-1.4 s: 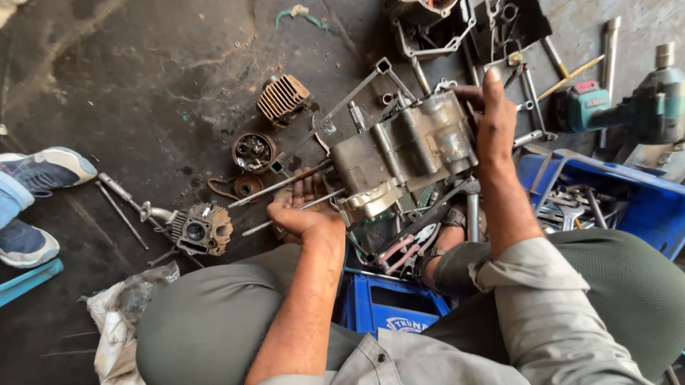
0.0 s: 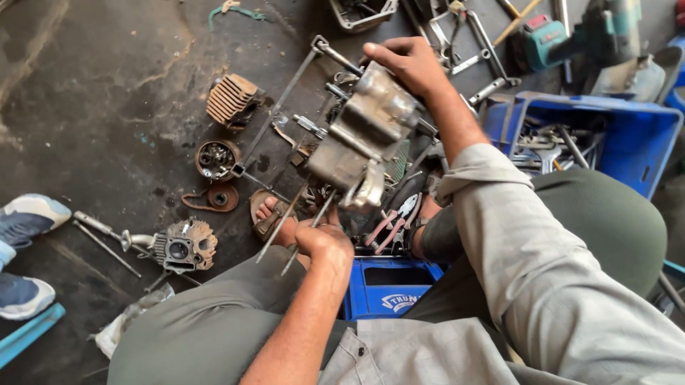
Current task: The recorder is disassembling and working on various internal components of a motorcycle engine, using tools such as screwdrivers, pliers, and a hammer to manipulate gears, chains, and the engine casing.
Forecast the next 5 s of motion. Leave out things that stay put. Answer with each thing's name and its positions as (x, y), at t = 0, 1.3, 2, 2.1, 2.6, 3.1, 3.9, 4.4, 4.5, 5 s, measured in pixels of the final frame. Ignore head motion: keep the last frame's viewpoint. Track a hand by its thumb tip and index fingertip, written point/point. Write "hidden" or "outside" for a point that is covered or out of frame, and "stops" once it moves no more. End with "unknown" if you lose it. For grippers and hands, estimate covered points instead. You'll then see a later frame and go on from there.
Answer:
metal engine crankcase with long studs: (362, 137) (362, 144) (370, 148) (371, 146) (370, 149) (372, 148) (370, 145) stops
left hand: (305, 216)/(313, 203) (319, 202)/(321, 193) (330, 216)/(332, 213) (333, 214)/(335, 210) (334, 216)/(338, 209) (330, 197)/(344, 198) (351, 126)/(352, 105) (341, 118)/(348, 100) (342, 114)/(350, 98) (342, 115)/(354, 101)
right hand: (367, 51)/(368, 62) (362, 68)/(381, 62) (387, 75)/(388, 70) (387, 76)/(388, 72) (380, 73)/(385, 72) (386, 68)/(387, 77) (387, 66)/(385, 72) (383, 71)/(386, 75) (387, 71)/(387, 74) (383, 68)/(383, 77)

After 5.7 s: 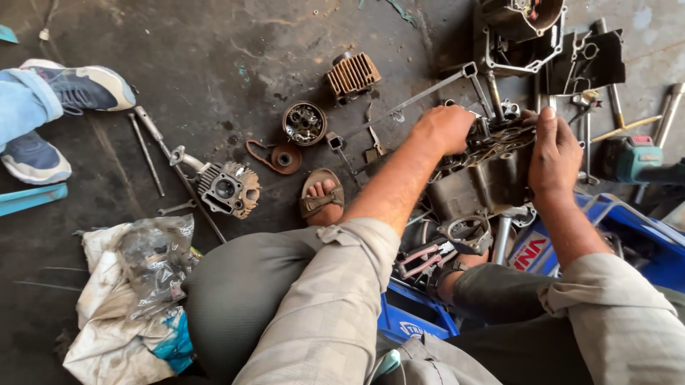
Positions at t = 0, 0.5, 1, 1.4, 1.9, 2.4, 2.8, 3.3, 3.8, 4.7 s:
metal engine crankcase with long studs: (479, 171) (475, 172) (463, 173) (459, 163) (464, 159) (461, 150) (471, 149) (488, 135) (477, 134) (500, 143)
left hand: (456, 144)/(461, 134) (459, 143)/(461, 128) (444, 142)/(444, 132) (443, 134)/(450, 115) (447, 131)/(438, 116) (437, 114)/(438, 107) (471, 102)/(463, 101) (493, 137)/(468, 90) (486, 129)/(461, 88) (509, 136)/(481, 74)
right hand: (548, 110)/(530, 116) (544, 110)/(529, 116) (535, 108)/(525, 121) (535, 98)/(526, 113) (541, 90)/(527, 111) (523, 77)/(530, 96) (516, 74)/(528, 94) (549, 96)/(549, 97) (454, 201)/(474, 166) (501, 202)/(507, 196)

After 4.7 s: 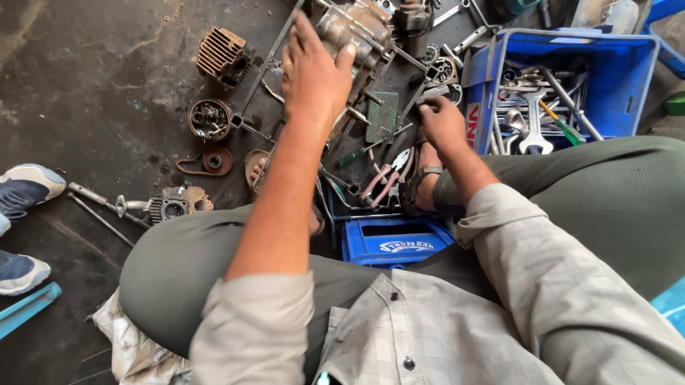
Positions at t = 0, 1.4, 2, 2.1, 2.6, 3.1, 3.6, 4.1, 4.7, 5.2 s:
metal engine crankcase with long studs: (351, 59) (316, 37) (318, 65) (318, 70) (330, 68) (325, 63) stops
green-handled screwdriver: (362, 151) hidden hidden hidden (419, 124) (398, 122) (394, 120) (392, 121) (396, 119) (391, 124)
left hand: (353, 48)/(292, 8) (322, 119)/(295, 73) (337, 118)/(313, 90) (339, 121)/(313, 92) (341, 122)/(319, 99) (338, 121)/(317, 98) (340, 122)/(318, 94) (339, 122)/(317, 97) stops
right hand: (421, 107)/(427, 99) (373, 171)/(369, 157) (402, 199)/(409, 181) (403, 204)/(407, 178) (432, 135)/(435, 115) (413, 131)/(419, 118) (408, 130)/(410, 117) (411, 131)/(407, 118) stops

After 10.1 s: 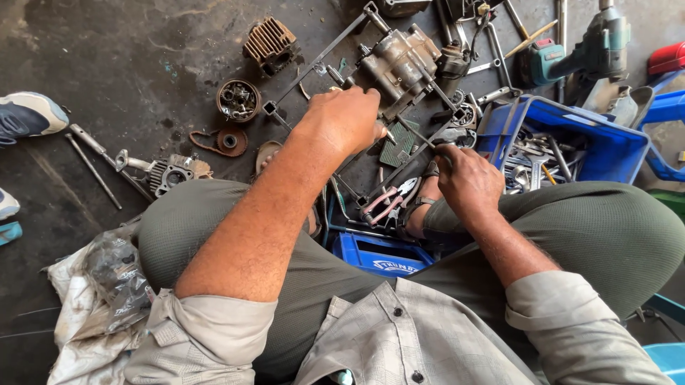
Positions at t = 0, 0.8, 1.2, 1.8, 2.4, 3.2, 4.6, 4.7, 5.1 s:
metal engine crankcase with long studs: (391, 77) (389, 77) (392, 77) (399, 82) (400, 82) (403, 79) (400, 103) (397, 98) (396, 96)
green-handled screwdriver: (432, 148) hidden hidden (415, 201) (415, 201) (415, 201) (415, 201) (415, 201) hidden
steel hammer: hidden (452, 160) (452, 160) (462, 148) (474, 129) (467, 127) outside outside outside
left hand: (384, 133)/(368, 105) (385, 131)/(370, 103) (389, 136)/(369, 111) (391, 131)/(374, 88) (395, 139)/(360, 73) (401, 147)/(348, 73) (397, 155)/(358, 85) (397, 151)/(359, 84) (397, 151)/(367, 84)
right hand: (438, 159)/(440, 150) (457, 186)/(473, 180) (412, 216)/(418, 215) (449, 153)/(464, 151) (448, 143)/(466, 137) (450, 149)/(485, 136) (414, 58)/(429, 33) (404, 60)/(415, 34) (402, 67)/(403, 37)

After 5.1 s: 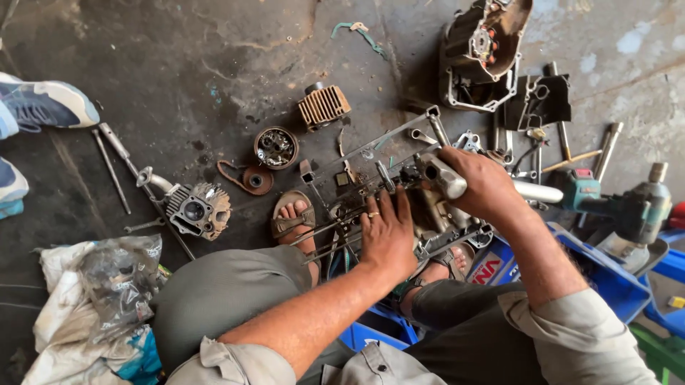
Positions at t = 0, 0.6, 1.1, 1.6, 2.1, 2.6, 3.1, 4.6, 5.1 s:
metal engine crankcase with long studs: (417, 209) (412, 190) (407, 166) (403, 157) (410, 148) (408, 137) (428, 125) (434, 127) (427, 130)
steel hammer: (476, 184) (420, 108) (461, 76) (447, 103) (550, 168) (509, 328) (419, 243) (440, 263) (452, 300)
left hand: (402, 253)/(394, 186) (437, 259)/(410, 186) (409, 239)/(405, 164) (404, 219)/(397, 141) (408, 199)/(396, 118) (406, 183)/(399, 102) (419, 163)/(411, 83) (419, 159)/(406, 110) (417, 154)/(402, 111)
right hand: (431, 189)/(439, 162) (436, 180)/(458, 162) (431, 151)/(456, 132) (419, 121)/(449, 105) (454, 125)/(483, 103) (519, 218)/(492, 216) (420, 202)/(397, 194) (424, 208)/(403, 197) (395, 240)/(397, 245)

